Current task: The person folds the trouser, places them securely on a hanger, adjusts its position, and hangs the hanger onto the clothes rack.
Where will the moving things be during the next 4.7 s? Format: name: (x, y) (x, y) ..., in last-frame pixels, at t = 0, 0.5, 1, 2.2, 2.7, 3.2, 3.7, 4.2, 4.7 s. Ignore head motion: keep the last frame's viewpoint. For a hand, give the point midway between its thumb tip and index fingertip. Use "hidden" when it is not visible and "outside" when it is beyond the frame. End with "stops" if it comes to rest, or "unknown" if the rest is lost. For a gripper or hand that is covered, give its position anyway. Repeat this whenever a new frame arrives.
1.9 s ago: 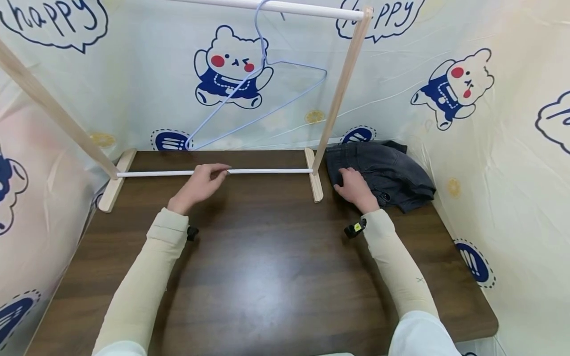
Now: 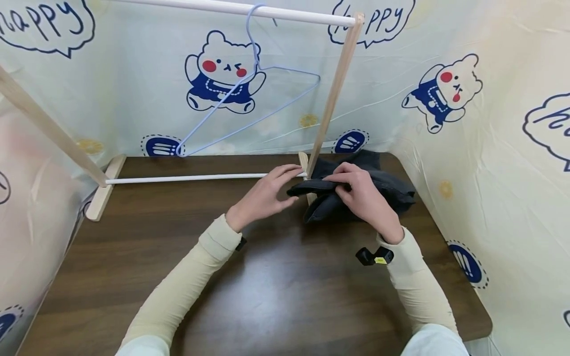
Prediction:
dark grey denim trousers: (356, 188) (356, 193) (355, 188) (343, 181) (328, 184) (308, 184) (301, 190) (292, 190) (287, 190)
left hand: (292, 185) (282, 192) (274, 195) (291, 214) (275, 169) (255, 160) (263, 174) (250, 162) (228, 155)
right hand: (322, 182) (302, 195) (297, 188) (272, 179) (303, 190) (296, 170) (291, 163) (279, 173) (299, 190)

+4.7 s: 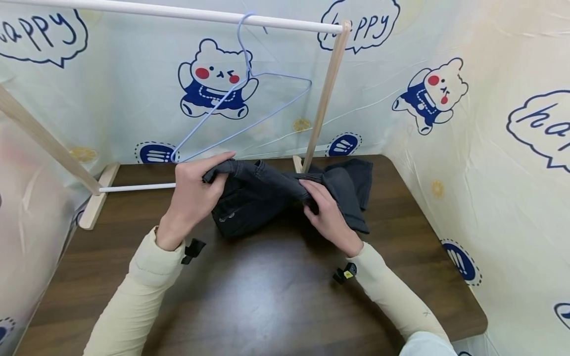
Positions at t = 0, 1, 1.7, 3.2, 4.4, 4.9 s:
dark grey denim trousers: (281, 193) (246, 205) (246, 213) (237, 235) (235, 236) (232, 239)
left hand: (221, 159) (112, 163) (125, 187) (65, 199) (2, 210) (11, 215)
right hand: (293, 193) (353, 178) (305, 207) (401, 200) (434, 186) (400, 183)

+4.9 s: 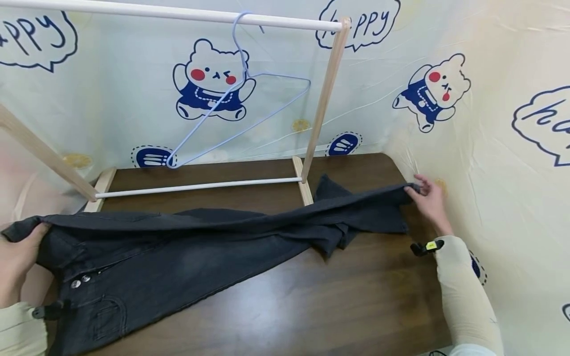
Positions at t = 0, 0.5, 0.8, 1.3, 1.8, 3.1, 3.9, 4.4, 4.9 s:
dark grey denim trousers: (232, 243) (230, 240) (234, 229) (233, 230) (234, 231) (233, 234) (233, 236) (233, 237) (236, 238)
left hand: (4, 225) (21, 222) (25, 214) (42, 239) (43, 262) (119, 242) (120, 264) stops
right hand: (402, 182) (402, 192) (403, 162) (379, 189) (394, 178) (355, 221) (357, 203) (376, 193) (406, 191)

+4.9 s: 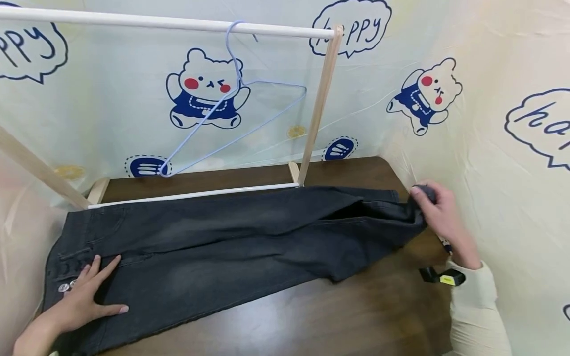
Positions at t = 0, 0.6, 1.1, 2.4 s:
right hand: (403, 195) (417, 224) (381, 207) (351, 204)

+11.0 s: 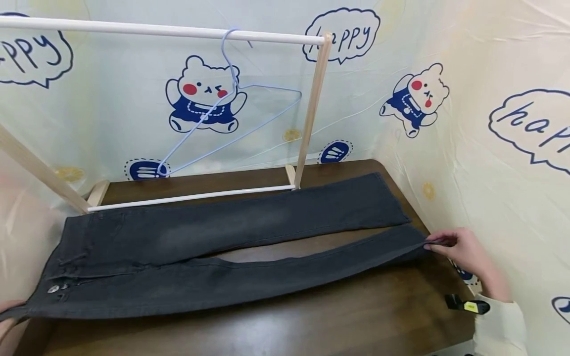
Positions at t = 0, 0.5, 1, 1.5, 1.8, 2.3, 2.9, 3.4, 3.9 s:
dark grey denim trousers: (227, 269) (230, 249) (231, 243) (229, 244) (228, 243) (227, 243) (228, 240) (227, 234) (229, 234)
right hand: (419, 245) (422, 207) (407, 192) (392, 191) (382, 198) (355, 208) (360, 207) (354, 198) (349, 200)

